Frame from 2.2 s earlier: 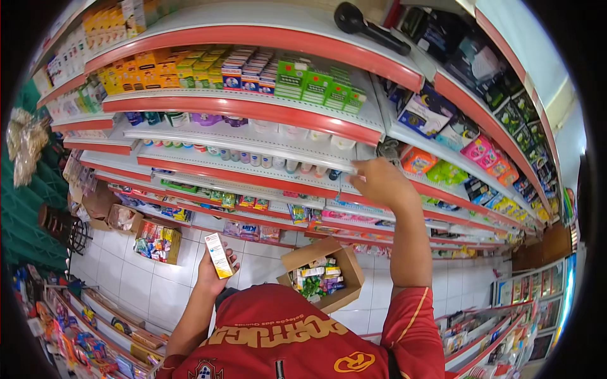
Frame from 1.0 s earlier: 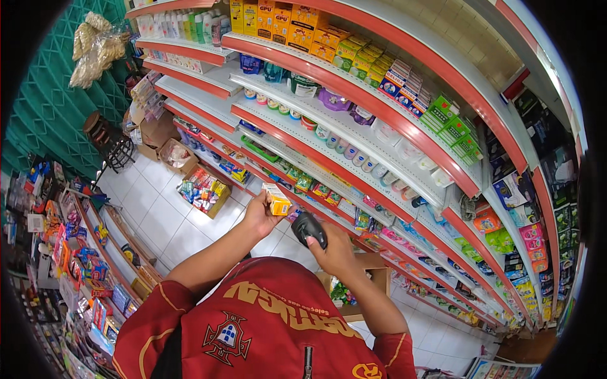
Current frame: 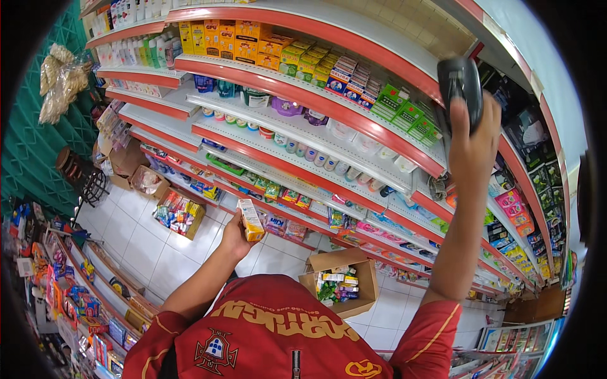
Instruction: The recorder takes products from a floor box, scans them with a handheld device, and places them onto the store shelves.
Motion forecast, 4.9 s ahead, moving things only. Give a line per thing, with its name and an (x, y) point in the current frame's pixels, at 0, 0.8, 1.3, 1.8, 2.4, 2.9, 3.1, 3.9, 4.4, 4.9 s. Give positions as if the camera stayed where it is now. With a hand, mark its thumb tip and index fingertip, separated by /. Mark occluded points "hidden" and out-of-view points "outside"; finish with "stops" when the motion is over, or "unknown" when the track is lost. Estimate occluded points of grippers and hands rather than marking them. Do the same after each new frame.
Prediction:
black handheld barcode scanner: (460, 90) (454, 66) (459, 76) stops
white and yellow product carton: (250, 220) (210, 178) (202, 91) outside outside outside outside stops
left hand: (237, 209)/(252, 210) (198, 175)/(213, 166) (203, 119)/(220, 85) (225, 39)/(231, 24) (266, 19)/outside stops
right hand: (451, 102)/(468, 92) (440, 53)/(458, 50) (220, 127)/(227, 96) outside outside (277, 0)/outside (273, 1)/outside (268, 2)/outside (272, 3)/outside (276, 1)/outside

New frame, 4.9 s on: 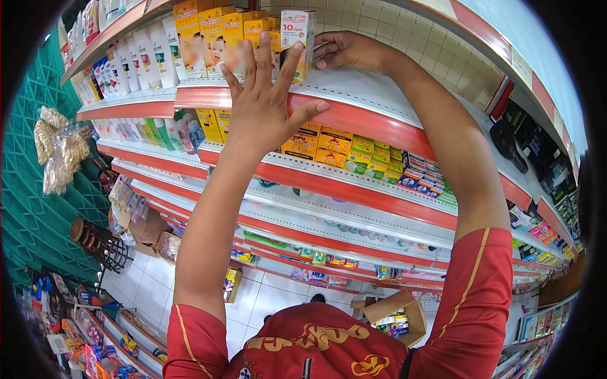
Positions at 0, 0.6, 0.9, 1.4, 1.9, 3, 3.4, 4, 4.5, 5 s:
white and yellow product carton: hidden hidden hidden hidden (371, 328) (371, 328) (372, 326) (391, 328) (396, 325) (347, 347)
left hand: (327, 110)/(304, 49) (313, 198)/(291, 148) (278, 320)/(279, 304) (229, 314)/(225, 316) (328, 357)/(326, 348) (290, 357)/(282, 349) (274, 351)/(267, 342) (340, 338)/(336, 329) (377, 316)/(380, 314) (340, 341)/(329, 322)
right hand: (321, 68)/(305, 52) (337, 246)/(377, 207) (333, 344)/(343, 346) (360, 341)/(361, 344) (371, 348)/(374, 343) (361, 340)/(364, 338) (360, 335)/(361, 332) (381, 342)/(381, 335) (388, 352)/(386, 337) (471, 233)/(484, 225)

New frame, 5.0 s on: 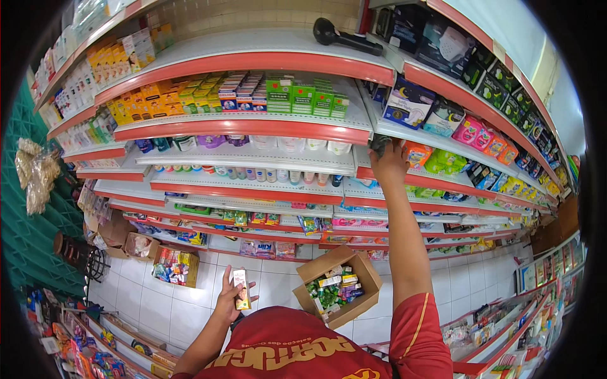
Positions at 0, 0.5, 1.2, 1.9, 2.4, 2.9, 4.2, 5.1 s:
black handheld barcode scanner: (343, 38) (343, 38) (343, 38) (343, 38) (343, 38) (343, 38) (274, 153) (288, 250)
white and yellow product carton: (241, 289) (225, 281) (242, 285) (240, 278) (242, 282) (246, 277) (219, 262) (236, 273)
grey cleaning cloth: (381, 145) (386, 168) (251, 274) (253, 284) (377, 194) (377, 146) hidden (368, 154)
left hand: (240, 286)/(232, 269) (224, 274)/(229, 265) (223, 253)/(253, 253) (241, 268)/(255, 260) (236, 270)/(245, 268) (234, 265)/(248, 265) (209, 255)/(221, 251) (223, 265)/(235, 262)
right hand: (371, 154)/(388, 144) (377, 181)/(389, 172) (266, 295)/(252, 283) (256, 301)/(252, 283) (371, 206)/(381, 200) (366, 159)/(370, 150) (270, 174)/(285, 144) (292, 257)/(297, 244)

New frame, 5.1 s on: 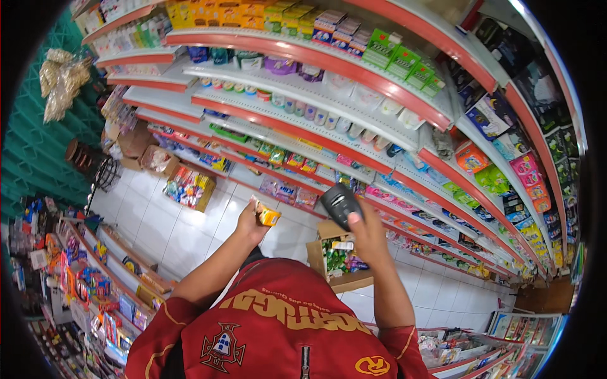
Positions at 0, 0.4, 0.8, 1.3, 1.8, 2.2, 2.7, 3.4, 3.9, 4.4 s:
black handheld barcode scanner: (342, 207) (465, 33) (456, 26) (446, 10) stops
white and yellow product carton: (266, 212) (252, 190) (233, 173) (193, 98) (174, 21) outside outside stops
left hand: (252, 199)/(265, 199) (243, 180)/(255, 179) (224, 164)/(235, 162) (194, 102)/(206, 94) (182, 56)/(197, 24) (187, 20)/(196, 1) outside unknown
right hand: (349, 216)/(352, 204) (457, 46)/(478, 40) (450, 25)/(464, 25) outside (200, 54)/(211, 27) outside outside outside outside outside

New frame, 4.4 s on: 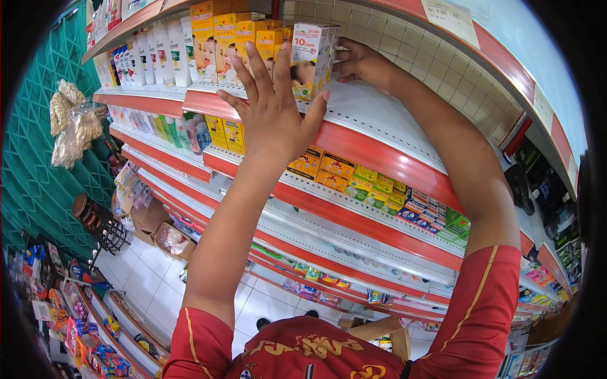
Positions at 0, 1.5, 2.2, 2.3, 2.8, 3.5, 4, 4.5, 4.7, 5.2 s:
right hand: (335, 70)/(326, 43) (329, 71)/(324, 45) (328, 69)/(324, 45) (329, 70)/(323, 45) (366, 81)/(357, 51) (321, 351)/(325, 338) (344, 360)/(347, 354) (350, 378)/(350, 376) (357, 372)/(355, 370) (353, 358)/(356, 354)

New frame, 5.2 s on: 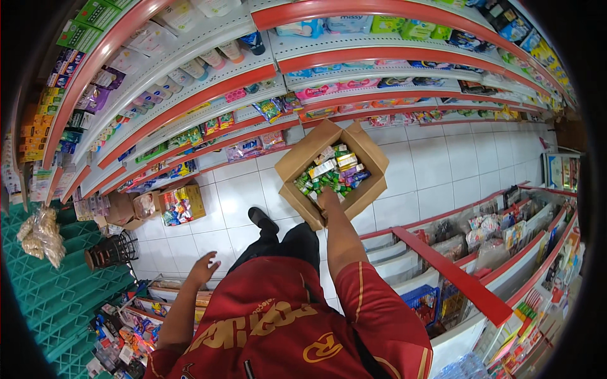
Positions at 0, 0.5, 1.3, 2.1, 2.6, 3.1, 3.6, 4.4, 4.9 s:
white and yellow product carton: (322, 168) (322, 167) (288, 180) (162, 227) (166, 231) (177, 219) (179, 207) (163, 188) (160, 203)
grey cleaning cloth: outside outside outside outside outside (278, 13) (167, 192) (168, 208) outside
left hand: (219, 264)/(214, 254) (216, 272)/(211, 265) (225, 239)/(224, 228) (163, 215)/(170, 215) (166, 219)/(173, 219) (168, 206)/(183, 203) (151, 184)/(187, 170) (158, 171)/(174, 165) (147, 189)/(167, 184)
right hand: (315, 195)/(319, 189) (310, 176)/(318, 164) (293, 196)/(294, 177) (96, 43)/(110, 39) outside (272, 38)/(287, 14) (193, 203)/(167, 194) (191, 219)/(168, 203) outside

